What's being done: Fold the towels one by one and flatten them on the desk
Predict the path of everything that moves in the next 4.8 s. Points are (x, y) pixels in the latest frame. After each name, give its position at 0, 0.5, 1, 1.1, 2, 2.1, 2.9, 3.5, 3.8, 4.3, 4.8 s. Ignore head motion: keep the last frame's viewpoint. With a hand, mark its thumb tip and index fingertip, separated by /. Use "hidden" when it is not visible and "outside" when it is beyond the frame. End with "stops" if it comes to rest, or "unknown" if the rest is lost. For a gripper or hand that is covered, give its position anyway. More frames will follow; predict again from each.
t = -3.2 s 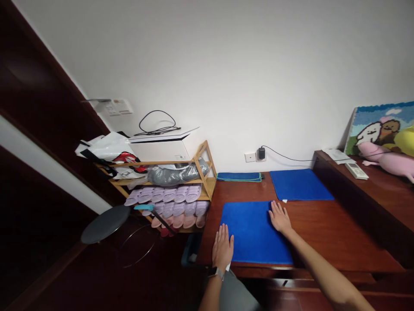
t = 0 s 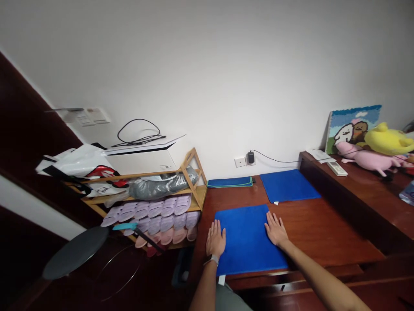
plain blue towel: (246, 238) (246, 238) (246, 238) (246, 238) (246, 238) (246, 238) (246, 238) (246, 242) (248, 244) (295, 258) (292, 170)
left hand: (223, 230)/(219, 220) (226, 230)/(225, 219) (253, 241)/(249, 228) (236, 242)/(231, 230) (232, 251)/(229, 235) (268, 257)/(266, 239) (215, 269)/(218, 257) (210, 283)/(216, 279) (208, 279)/(213, 272) (236, 229)/(236, 222) (262, 164)/(263, 163)
right hand: (266, 223)/(267, 214) (269, 238)/(270, 225) (270, 239)/(270, 226) (269, 239)/(270, 226) (273, 254)/(273, 238) (274, 255)/(273, 239) (274, 252)/(272, 237) (283, 273)/(277, 269) (290, 269)/(283, 266) (346, 225)/(331, 216) (324, 152)/(321, 153)

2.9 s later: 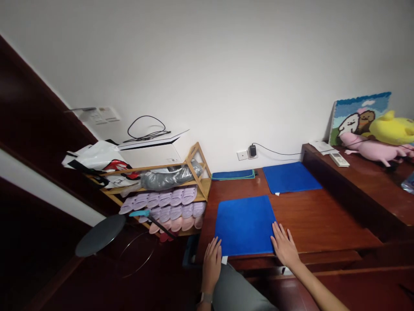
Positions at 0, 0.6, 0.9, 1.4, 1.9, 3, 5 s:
plain blue towel: (245, 225) (247, 228) (248, 229) (288, 239) (292, 161) (290, 175) (290, 175)
blue towel with green edging: (234, 175) (234, 175) (234, 175) (234, 175) (234, 175) (234, 175) (241, 222)
left hand: (219, 250)/(221, 241) (214, 262)/(220, 259) (212, 258)/(216, 253) (235, 214)/(235, 208) (261, 155)/(262, 155) (224, 215)/(226, 210) (252, 245)/(253, 243)
right hand: (273, 237)/(271, 224) (280, 254)/(276, 251) (286, 251)/(280, 248) (338, 210)/(325, 202) (323, 143)/(321, 143) (313, 191)/(311, 188) (252, 242)/(251, 243)

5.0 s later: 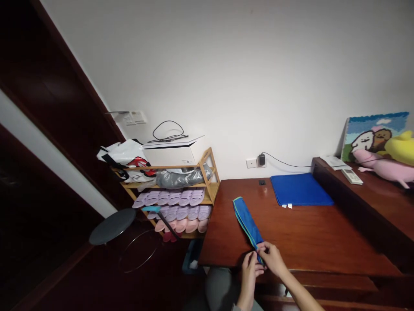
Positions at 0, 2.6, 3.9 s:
blue towel with green edging: (248, 225) (268, 227) (267, 228)
left hand: (256, 251)/(257, 251) (212, 254)/(211, 253) (257, 263)/(262, 259)
right hand: (257, 249)/(256, 250) (340, 261)/(337, 259) (306, 199)/(301, 196)

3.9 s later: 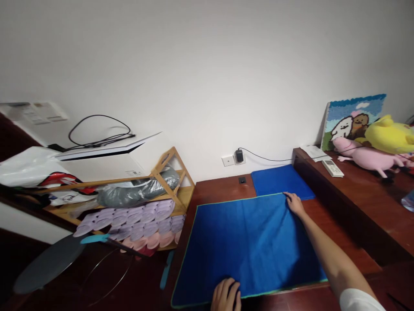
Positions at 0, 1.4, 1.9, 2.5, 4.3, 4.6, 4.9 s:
blue towel with green edging: (246, 244) (248, 243) (249, 244) (247, 245) (225, 252) (204, 260) (202, 233)
left hand: (235, 292)/(241, 284) (243, 247)/(242, 233) (270, 262)/(269, 247) (323, 284)/(323, 279) unknown
right hand: (288, 197)/(283, 193) (287, 198)/(284, 193) (287, 197)/(284, 194) (287, 197)/(284, 193) (195, 213)/(197, 212) (203, 200)/(209, 196) (239, 190)/(245, 184)

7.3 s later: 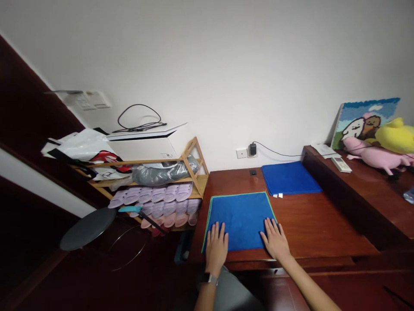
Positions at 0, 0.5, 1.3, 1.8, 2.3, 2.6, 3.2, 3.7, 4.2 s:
left hand: (227, 235)/(226, 223) (218, 235)/(216, 223) (238, 224)/(237, 213) (212, 225)/(210, 215) (255, 216)/(254, 205) (220, 213)/(218, 205) (228, 212)/(227, 203) (224, 207)/(223, 198) (219, 204)/(218, 197)
right hand: (260, 231)/(262, 219) (267, 227)/(269, 216) (253, 219)/(255, 209) (261, 211)/(262, 202) (259, 209)/(259, 200) (259, 209)/(259, 200) (256, 202)/(258, 194) stops

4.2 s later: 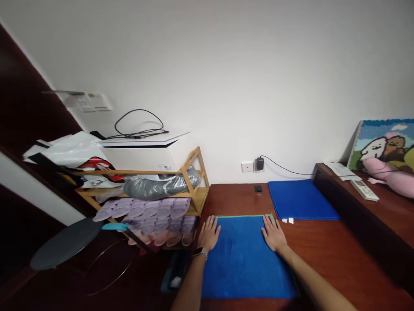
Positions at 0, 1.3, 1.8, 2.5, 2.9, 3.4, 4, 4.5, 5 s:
blue towel with green edging: (245, 253) (239, 249) (236, 244) (244, 253) stops
left hand: (220, 226)/(219, 216) (205, 269)/(205, 255) (213, 275)/(213, 262) (228, 295)/(230, 274) (231, 275)/(234, 257) (259, 221)/(259, 212) (225, 219)/(224, 210) (257, 221)/(255, 211) (226, 215)/(225, 205)
right hand: (262, 227)/(263, 216) (248, 260)/(254, 243) (254, 264)/(254, 246) (262, 226)/(264, 216) (261, 221)/(263, 211) (262, 221)/(263, 212) (260, 218)/(263, 209) stops

